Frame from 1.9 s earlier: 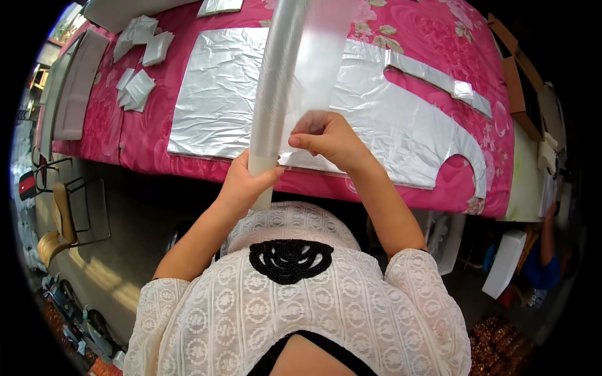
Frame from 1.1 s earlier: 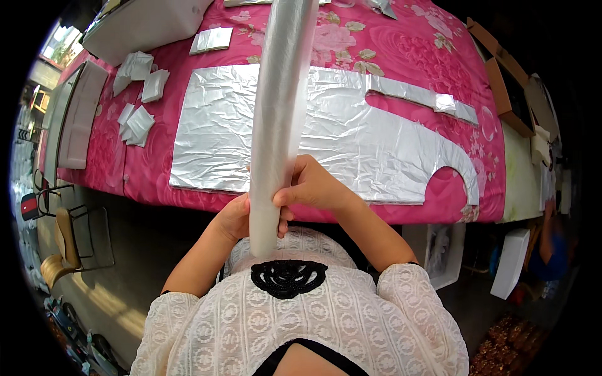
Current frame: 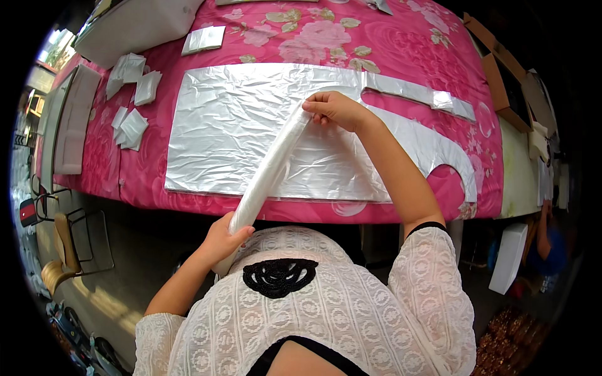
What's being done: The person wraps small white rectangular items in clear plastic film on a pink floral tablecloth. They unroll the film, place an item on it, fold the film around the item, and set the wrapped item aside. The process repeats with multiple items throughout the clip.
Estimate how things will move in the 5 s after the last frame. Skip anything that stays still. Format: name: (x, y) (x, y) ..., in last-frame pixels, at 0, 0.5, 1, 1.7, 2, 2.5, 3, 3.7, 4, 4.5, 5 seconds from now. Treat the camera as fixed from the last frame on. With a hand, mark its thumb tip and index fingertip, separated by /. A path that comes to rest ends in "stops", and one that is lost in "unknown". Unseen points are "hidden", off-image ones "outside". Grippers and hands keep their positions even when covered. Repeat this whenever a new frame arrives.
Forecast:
white plastic tube: (261, 184) (250, 216) (302, 189) (309, 151) (310, 153) (323, 142) (313, 81) (312, 87) stops
clear plastic film sheet: (271, 164) (328, 121) (323, 126) (315, 119) (308, 124) (306, 123) (304, 142) (302, 155) (304, 170) (303, 164) (305, 135)
left hand: (254, 229)/(247, 222) (241, 247)/(243, 230) (234, 210)/(248, 179) (299, 224)/(304, 176) (308, 233)/(310, 184) (306, 226)/(316, 184) (300, 217)/(317, 197) (299, 224)/(300, 208) (285, 200)/(299, 172) (289, 172)/(293, 151) (313, 176)/(302, 134)
right hand: (303, 106)/(303, 110) (379, 81)/(379, 84) (369, 74)/(368, 76) (338, 67)/(339, 67) (320, 163)/(315, 136) (338, 157)/(328, 130) (318, 92)/(306, 69) (321, 186)/(301, 167) (316, 174)/(306, 162) (319, 160)/(313, 154) (309, 139)/(317, 149)

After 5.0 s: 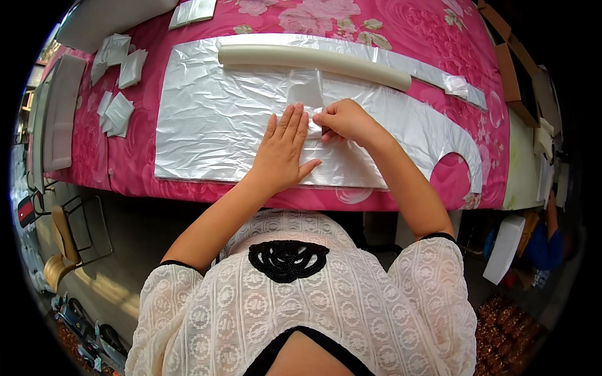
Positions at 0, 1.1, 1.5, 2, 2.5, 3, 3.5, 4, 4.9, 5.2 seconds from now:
white plastic tube: (317, 59) (317, 59) (317, 59) (317, 59) (317, 59) (317, 59) (317, 59) (317, 59) (317, 67) (293, 106)
clear plastic film sheet: (308, 113) (306, 118) (294, 144) (293, 128) (306, 134) (286, 128) (229, 202) (234, 135) (214, 1) (214, 1)
left hand: (316, 158)/(305, 113) (285, 145)/(303, 128) (284, 172)/(290, 147) (281, 133)/(255, 104) (311, 148)/(294, 105) (287, 153)/(270, 115) (244, 206)/(251, 210) (233, 137)/(231, 125) (215, 62)/(217, 43) (299, 153)/(295, 103)
right hand: (313, 117)/(320, 128) (324, 132)/(311, 120) (315, 149)/(308, 143) (305, 124)/(310, 134) (302, 123)/(314, 135) (300, 132)/(301, 112) (222, 200)/(214, 171) (252, 152)/(256, 147) (355, 88)/(354, 60) (314, 156)/(318, 124)

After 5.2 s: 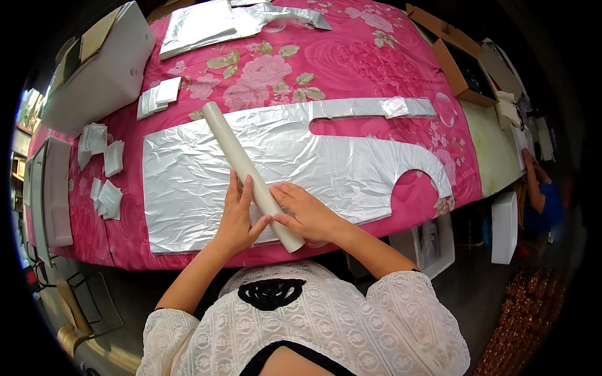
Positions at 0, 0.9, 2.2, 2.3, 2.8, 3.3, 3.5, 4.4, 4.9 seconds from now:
white plastic tube: (250, 177) (301, 186) (310, 187) (309, 189) (309, 188) (305, 187) (305, 187) (202, 217) (146, 214)
clear plastic film sheet: hidden (358, 186) (293, 180) (292, 179) (288, 166) (272, 146) (240, 173) (207, 196) (154, 194)
left hand: (265, 215)/(249, 174) (319, 213)/(317, 189) (296, 196)/(295, 165) (296, 197)/(294, 166) (299, 198)/(294, 167) (300, 197)/(296, 167) (300, 198)/(296, 167) (132, 225)/(135, 205) (181, 265)/(152, 251)
right hand: (277, 215)/(275, 186) (343, 200)/(351, 197) (314, 256)/(331, 252) (315, 241)/(331, 243) (319, 99)/(309, 110) (216, 135)/(220, 118) (165, 221)/(163, 191) (200, 309)/(184, 296) (153, 223)/(139, 201)

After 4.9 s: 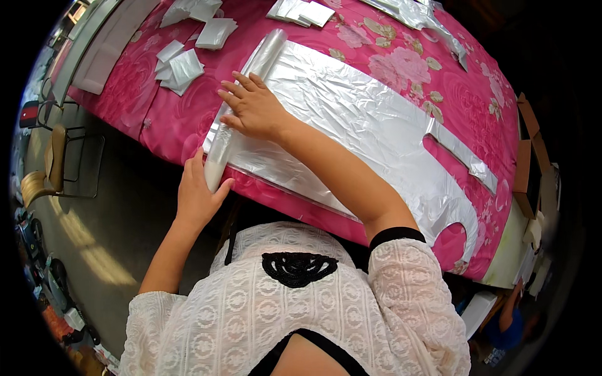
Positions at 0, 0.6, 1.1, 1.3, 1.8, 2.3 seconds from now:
white plastic tube: (239, 105) (331, 118) (339, 175) (323, 187) (314, 189) (337, 200)
clear plastic film sheet: (245, 92) (327, 80) (338, 156) (331, 165) (327, 156) (377, 145)
left hand: (223, 179)/(199, 147) (288, 178)/(302, 149) (291, 204)/(286, 208) (283, 219)/(281, 214) (277, 224)/(276, 214) (262, 212)/(268, 191)
right hand: (223, 119)/(220, 88) (308, 80)/(309, 69) (386, 104)/(386, 101) (388, 111)/(383, 116) (393, 114)/(390, 119) (431, 112)/(427, 115)

